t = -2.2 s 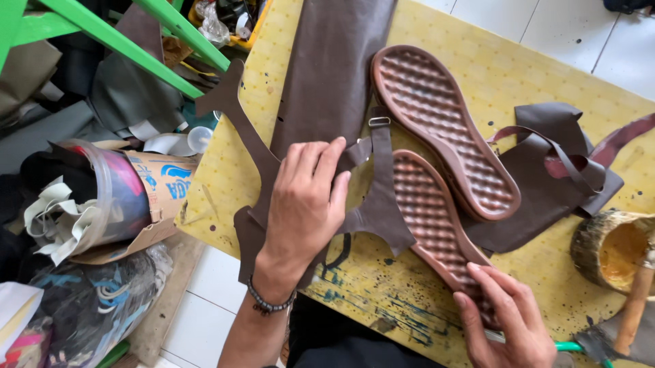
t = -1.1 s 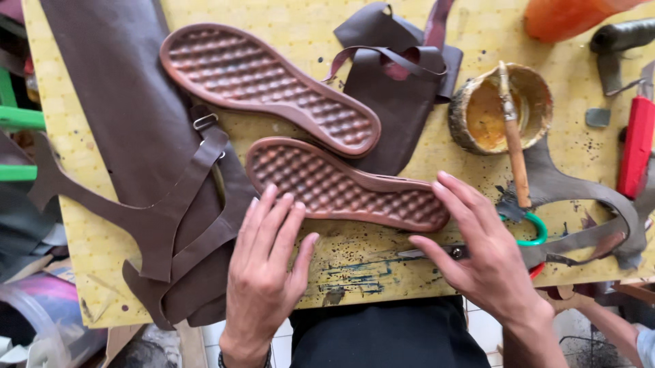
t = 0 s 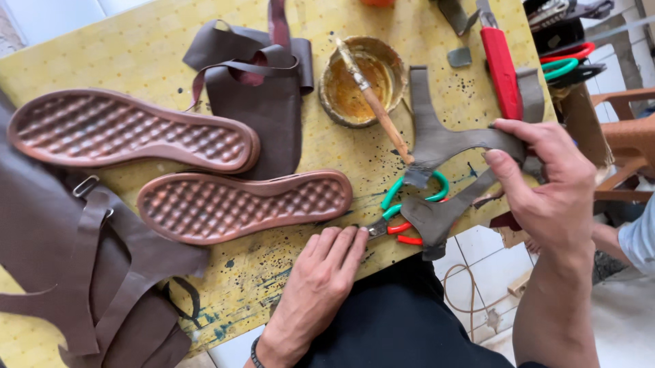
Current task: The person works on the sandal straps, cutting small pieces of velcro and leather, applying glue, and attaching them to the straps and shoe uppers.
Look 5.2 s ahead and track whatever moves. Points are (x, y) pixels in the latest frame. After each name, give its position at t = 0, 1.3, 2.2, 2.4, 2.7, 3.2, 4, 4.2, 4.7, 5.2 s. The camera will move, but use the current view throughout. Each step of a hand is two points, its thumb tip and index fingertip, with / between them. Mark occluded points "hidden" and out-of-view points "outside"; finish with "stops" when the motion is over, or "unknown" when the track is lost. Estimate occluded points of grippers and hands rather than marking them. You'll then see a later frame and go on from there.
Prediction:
olive sandal strap with velcro tab: (466, 141) (464, 187) (388, 220) (329, 223) (299, 246) (293, 258) (312, 242) (307, 248) (355, 262) (304, 286)
left hand: (355, 256)/(364, 235) (383, 247)/(394, 229) (434, 320)/(366, 210) (393, 315)/(358, 264) (323, 296)/(304, 282) (321, 299)/(298, 308) (308, 282)/(298, 272) (312, 300)/(299, 305) (368, 268)/(365, 248) unknown
right hand: (488, 156)/(496, 129) (503, 205)/(488, 179) (473, 279)/(446, 226) (386, 277)/(350, 223) (359, 301)/(359, 270) (404, 244)/(406, 243) (435, 208)/(423, 211) (434, 205)/(424, 209) (450, 275)/(435, 263) (405, 296)/(390, 282)

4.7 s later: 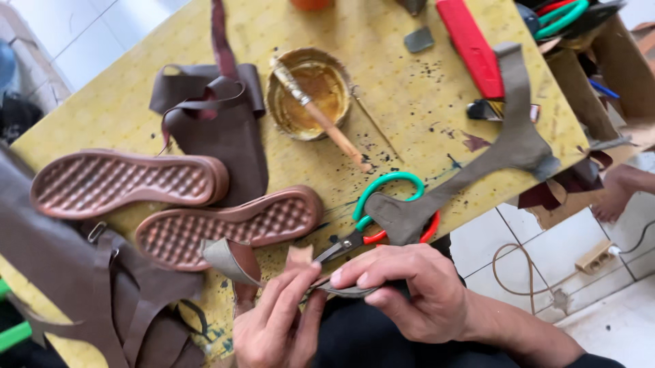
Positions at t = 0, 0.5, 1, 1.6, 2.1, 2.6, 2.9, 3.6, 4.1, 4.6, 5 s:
olive sandal strap with velcro tab: (307, 284) (241, 319) (316, 295) (317, 280) (289, 323) (255, 292) (187, 232) (235, 229) (219, 227) stops
olive sandal strap: (481, 167) (481, 167) (481, 167) (481, 167) (481, 167) (481, 167) (481, 167) (481, 167) (481, 167) (414, 200) (375, 219)
right hand: (377, 301)/(367, 286) (335, 324)/(322, 309) (404, 276)/(394, 264) (399, 226)/(396, 221) (329, 282)/(325, 270) (338, 271)/(336, 261) (338, 256)/(338, 246) (512, 158)/(552, 133) unknown

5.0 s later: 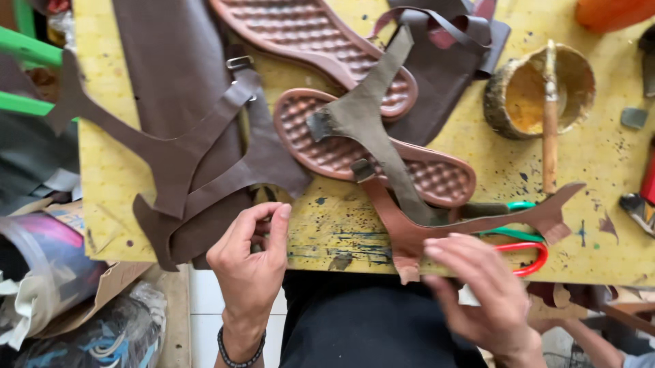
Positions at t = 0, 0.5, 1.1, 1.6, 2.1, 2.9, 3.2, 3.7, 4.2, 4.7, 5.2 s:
olive sandal strap: (450, 231) (427, 239) (415, 267) (611, 204) (486, 257) (419, 223) (393, 239) (375, 225) (373, 232) (381, 232) (381, 232)
brown leather strap with buckle: (237, 179) (237, 179) (237, 179) (237, 179) (309, 226) (313, 209) (308, 218) (413, 215) (414, 219) (426, 223) (425, 223)
left hand: (283, 213)/(282, 217) (280, 226)/(277, 224) (367, 328)/(385, 297) (290, 249)/(267, 207) (319, 243)/(317, 280) (279, 213)/(243, 178) (275, 222)/(260, 198) (289, 243)/(284, 217) (285, 229)/(289, 211) (299, 221)/(304, 210) (299, 217)/(307, 206)
right hand: (429, 281)/(433, 255) (551, 245)/(600, 223) outside/(437, 323) (468, 227)/(459, 223) (503, 291)/(491, 273) (386, 232)/(378, 218) (375, 264)/(366, 247) (317, 231)/(311, 222) (311, 238)/(317, 219) (323, 234)/(328, 214) (324, 232)/(330, 216)

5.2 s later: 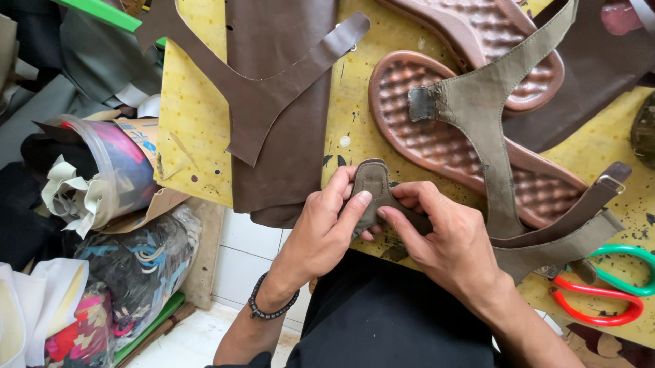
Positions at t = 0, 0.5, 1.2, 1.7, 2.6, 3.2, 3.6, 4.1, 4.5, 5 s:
olive sandal strap: (445, 233) (449, 229) (478, 259) (533, 283) stops
brown leather strap with buckle: (507, 240) (505, 240) (405, 212) (399, 212) stops
round glue pot: (645, 131) (645, 131) (645, 131) (645, 131) outside outside stops
left hand: (369, 199)/(378, 188) (363, 194)/(373, 198) (368, 196)/(359, 175) outside outside (646, 307)/(629, 292) (629, 208)/(654, 215) outside outside outside
right hand: (388, 219)/(399, 204) (385, 219)/(399, 201) (543, 263)/(550, 238) outside outside outside outside outside outside outside

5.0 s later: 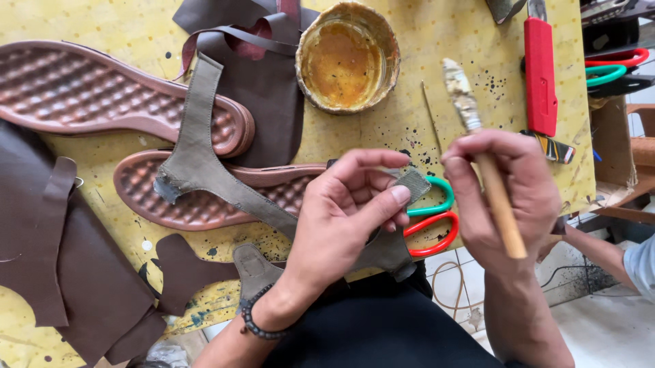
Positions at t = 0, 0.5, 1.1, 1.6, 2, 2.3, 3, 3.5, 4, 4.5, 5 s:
wooden-handled glue brush: (484, 158) (475, 176) (466, 177) (477, 186) (463, 108) (427, 87) (461, 86) (456, 165) (453, 166) (447, 170) (447, 164)
small olive velcro piece: (411, 186) (419, 190) (427, 209) (433, 215) (380, 129) (378, 137) (369, 141) (371, 144) (371, 143) stops
left hand: (407, 198)/(408, 168) (410, 198)/(410, 197) (416, 211)/(413, 214) (425, 216)/(420, 222) (372, 145)/(376, 144) (372, 161)/(374, 159) (350, 154)/(358, 148) (348, 167)/(357, 158) (350, 165)/(359, 154) (350, 158)/(356, 156) (352, 152)/(356, 156)
right hand: (453, 161)/(469, 148) (436, 193)/(458, 164) (448, 212)/(452, 177) (460, 217)/(468, 182) (464, 91)/(448, 85) (415, 59)/(399, 81) (517, 60)/(456, 79) (440, 161)/(440, 159) (442, 158)/(444, 159) (432, 163)/(434, 164) (432, 156)/(434, 156)

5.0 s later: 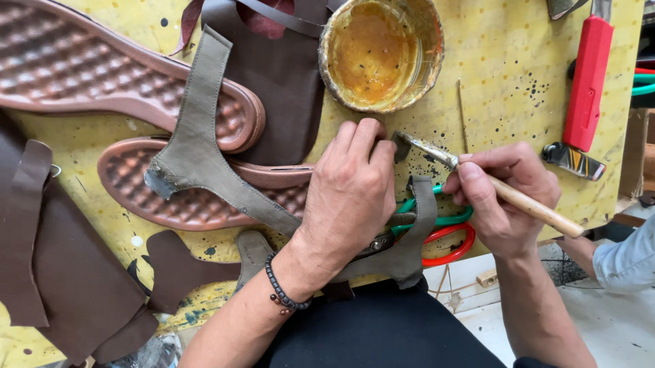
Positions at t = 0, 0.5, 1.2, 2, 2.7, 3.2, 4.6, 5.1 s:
wooden-handled glue brush: (491, 184) (491, 206) (497, 194) (485, 198) (481, 180) (491, 180) (505, 189) (499, 208)
small olive velcro piece: (400, 147) (401, 147) (400, 135) (402, 143) (401, 119) (405, 136) (411, 146) (414, 144)
left hand: (382, 158)/(386, 163) (385, 156)/(385, 160) (380, 160)/(392, 141) (378, 162)/(394, 142) (384, 158)/(394, 136) (389, 157)/(384, 160) (399, 159)/(400, 151) (396, 157)/(400, 152)
right hand: (469, 169)/(470, 168) (461, 192)/(462, 193) (476, 177)/(477, 178) (454, 185)/(455, 185) (453, 162)/(455, 162) (465, 167)/(466, 168) (482, 176)/(484, 174) (469, 192)/(471, 193)

